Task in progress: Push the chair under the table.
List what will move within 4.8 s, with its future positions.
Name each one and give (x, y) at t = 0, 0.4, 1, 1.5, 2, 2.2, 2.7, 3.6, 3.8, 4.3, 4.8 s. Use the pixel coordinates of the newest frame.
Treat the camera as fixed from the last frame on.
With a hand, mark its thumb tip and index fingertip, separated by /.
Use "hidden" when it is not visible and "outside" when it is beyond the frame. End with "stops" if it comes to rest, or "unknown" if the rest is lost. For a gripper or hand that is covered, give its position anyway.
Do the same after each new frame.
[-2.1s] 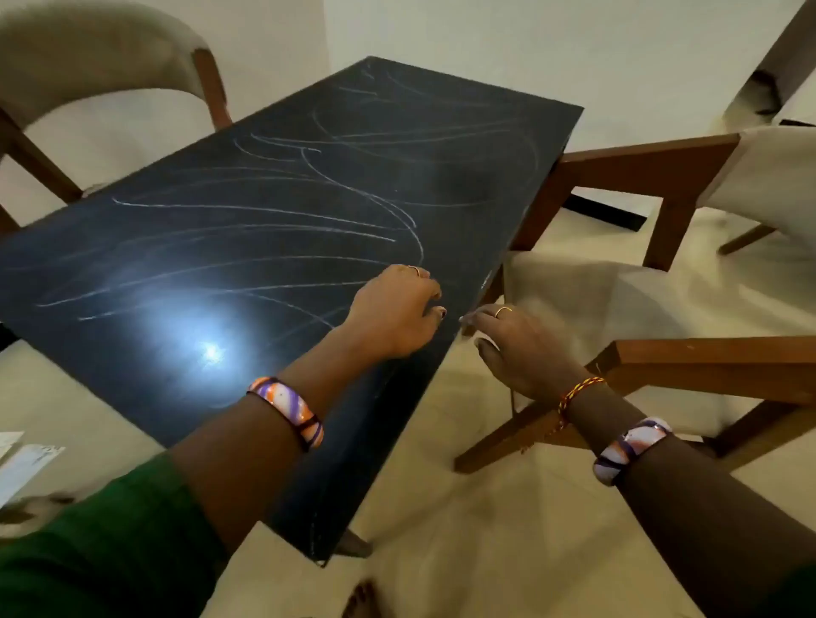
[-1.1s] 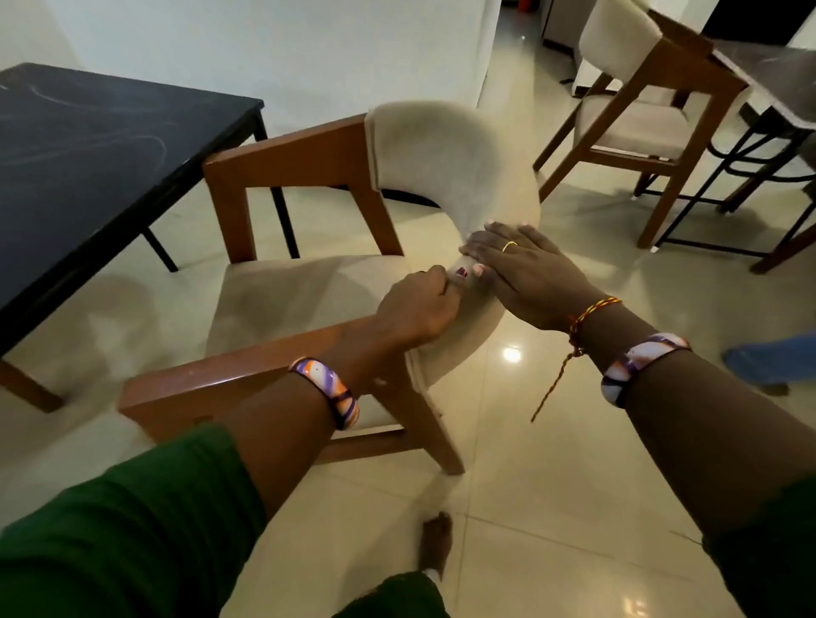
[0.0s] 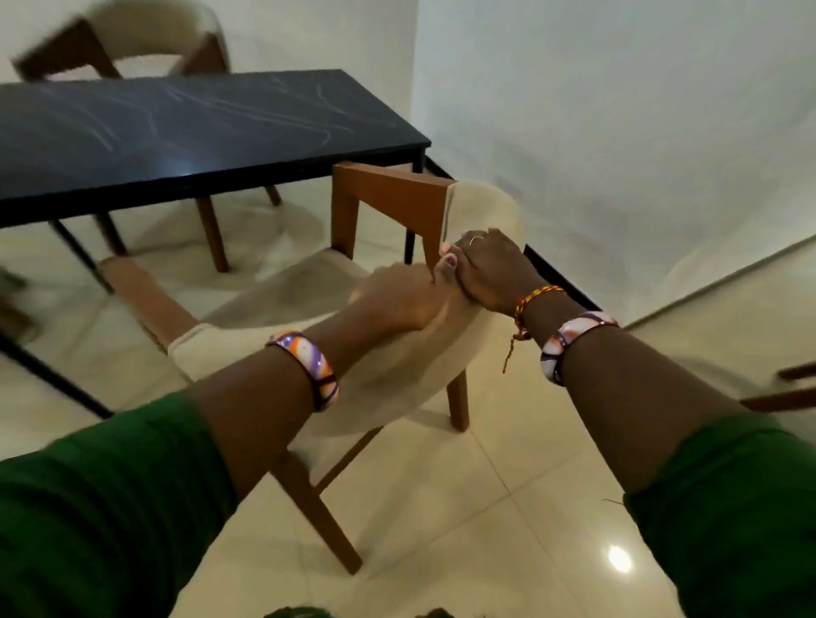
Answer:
wooden armchair with beige upholstery: (351, 331) (442, 393) (521, 523) outside outside outside (717, 603) (450, 443) (398, 423) (352, 405) (317, 345)
left hand: (453, 262)/(428, 291) (433, 285)/(413, 304) (460, 381)/(433, 406) (506, 550)/(463, 548) (613, 547)/(537, 531) (642, 486)/(566, 506) (646, 491)/(562, 508) (380, 353)/(350, 380) (349, 328)/(319, 349) (286, 325)/(262, 339) (244, 263)/(230, 282)
right hand: (445, 240)/(448, 261) (447, 271)/(459, 290) (500, 375)/(499, 382) (628, 600)/(556, 516) (703, 514)/(616, 462) (688, 458)/(618, 437) (666, 415)/(604, 408) (458, 319)/(440, 330) (414, 306)/(392, 311) (388, 287)/(393, 316) (352, 235)/(353, 264)

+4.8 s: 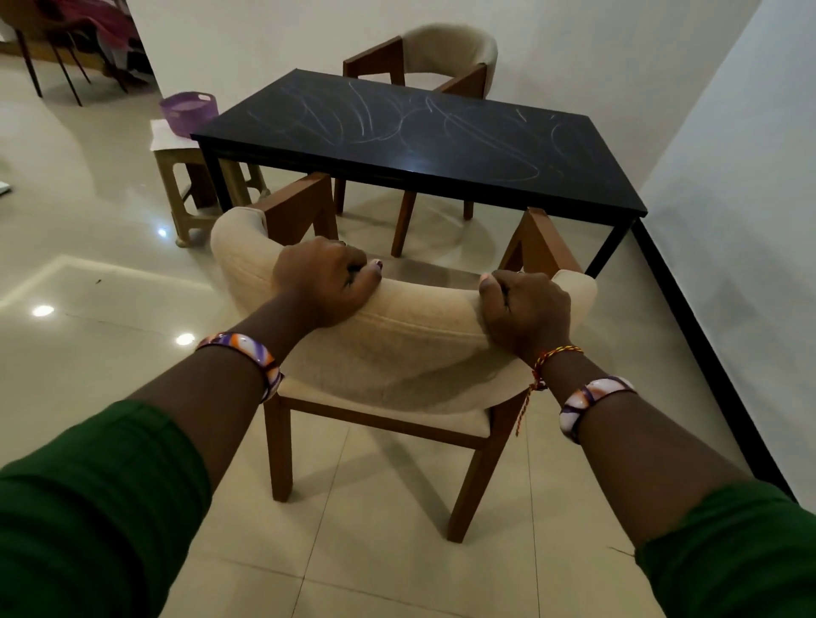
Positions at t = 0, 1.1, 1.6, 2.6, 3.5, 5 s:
wooden armchair with beige upholstery: (402, 350) (405, 334) (407, 314) (444, 273) (305, 354) (305, 354)
left hand: (382, 253)/(370, 263) (374, 234)/(359, 242) (529, 274)/(477, 276) (552, 256)/(537, 253) (596, 181)/(588, 175) (561, 90)/(553, 81)
right hand: (488, 269)/(480, 296) (480, 251)/(479, 269) (533, 271)/(525, 258) (542, 232)/(532, 219) (598, 200)/(582, 192) (571, 91)/(558, 88)

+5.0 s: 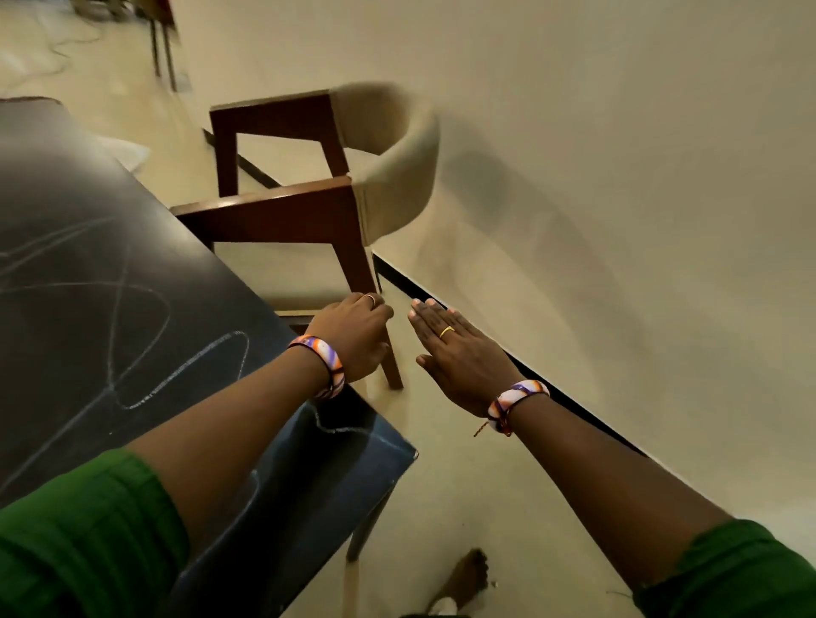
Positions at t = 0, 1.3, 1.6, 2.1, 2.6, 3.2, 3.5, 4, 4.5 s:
wooden armchair with beige upholstery: (312, 229) (358, 173) (371, 174) (435, 199) (446, 210) (423, 206) (419, 207) (453, 226) (474, 238)
left hand: (395, 331)/(399, 294) (323, 172)/(313, 195) (341, 174)/(330, 194) (435, 198)/(419, 207) (436, 215)/(420, 241) (412, 209)/(389, 238) (403, 210)/(391, 243) (447, 241)/(438, 267) (485, 246)/(465, 281)
right hand: (423, 346)/(420, 313) (367, 190)/(358, 179) (386, 189)/(375, 177) (480, 201)/(457, 191) (477, 228)/(471, 214) (447, 223)/(436, 208) (447, 227)/(434, 209) (505, 245)/(487, 225) (529, 233)/(516, 218)

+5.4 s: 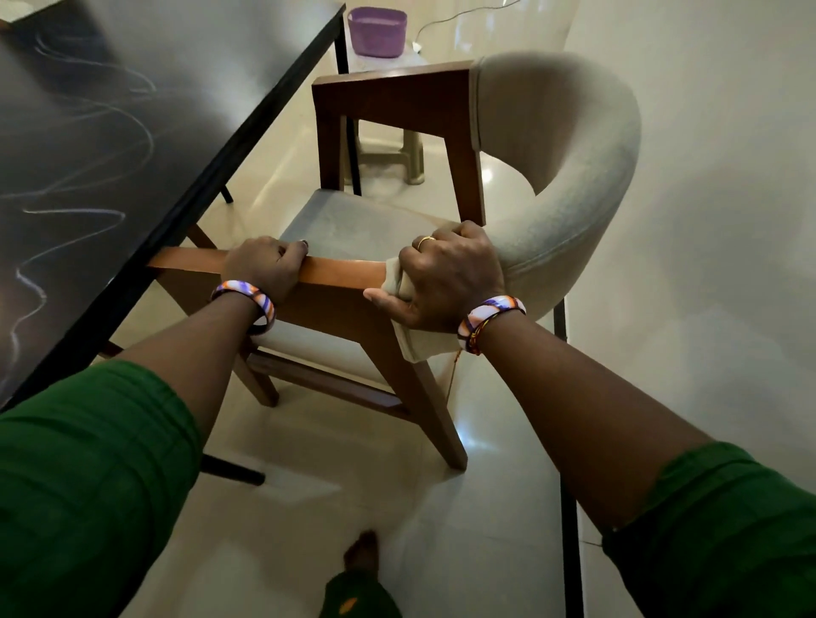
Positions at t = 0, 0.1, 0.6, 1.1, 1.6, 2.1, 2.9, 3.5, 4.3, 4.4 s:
wooden armchair with beige upholstery: (395, 255) (385, 224) (375, 207) (386, 192) (369, 198) (373, 211) (358, 205) (355, 201) (488, 120) (493, 112)
left hand: (306, 232)/(290, 264) (313, 217)/(299, 252) (326, 213)/(319, 245) (313, 196)/(303, 230) (312, 202)/(305, 236) (303, 218)/(294, 244) (312, 206)/(304, 240) (361, 203)/(354, 224) (597, 106)/(579, 111) (607, 92)/(577, 105)
right hand: (367, 281)/(418, 267) (375, 257)/(426, 247) (376, 259)/(412, 226) (363, 240)/(394, 214) (360, 248)/(394, 221) (350, 265)/(386, 240) (358, 254)/(395, 225) (438, 190)/(459, 187) (549, 61)/(527, 57) (544, 55)/(522, 52)

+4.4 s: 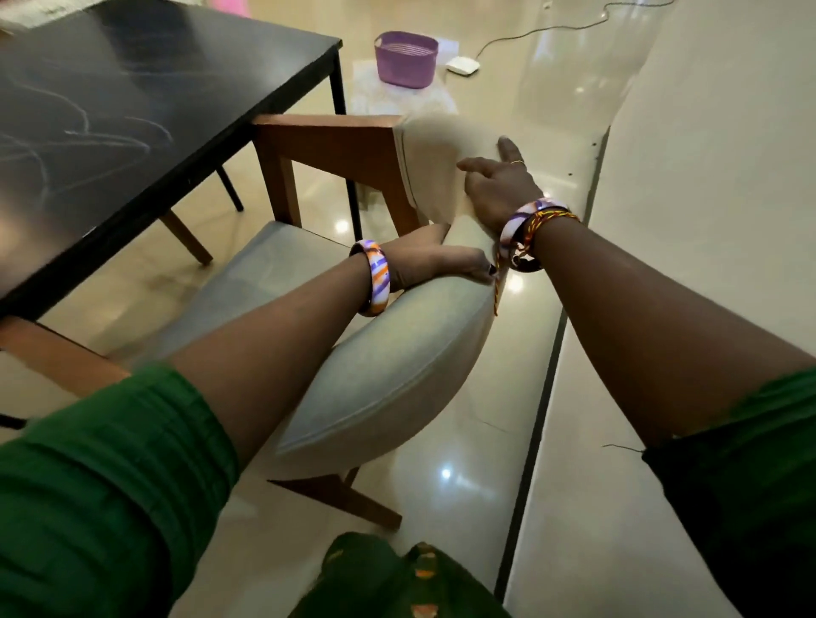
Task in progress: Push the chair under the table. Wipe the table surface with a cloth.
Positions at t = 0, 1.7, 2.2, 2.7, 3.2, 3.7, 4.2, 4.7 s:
wooden armchair with beige upholstery: (300, 293) hidden hidden (302, 126) stops
purple checkered cloth: hidden hidden hidden hidden outside (401, 47) (399, 48) outside

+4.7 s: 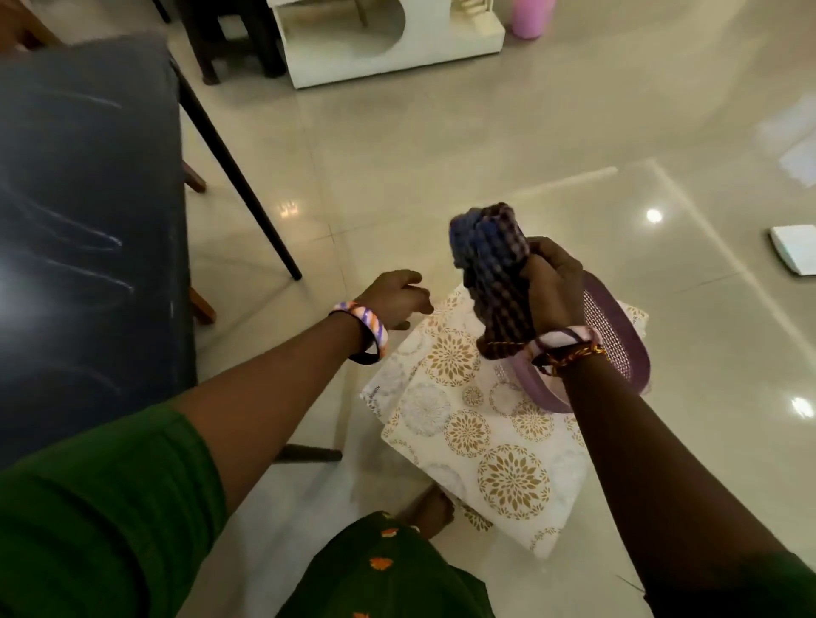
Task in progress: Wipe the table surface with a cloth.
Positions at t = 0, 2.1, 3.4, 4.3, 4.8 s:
purple checkered cloth: (495, 278) outside outside outside outside
right hand: (523, 255)/(503, 253) outside outside outside outside

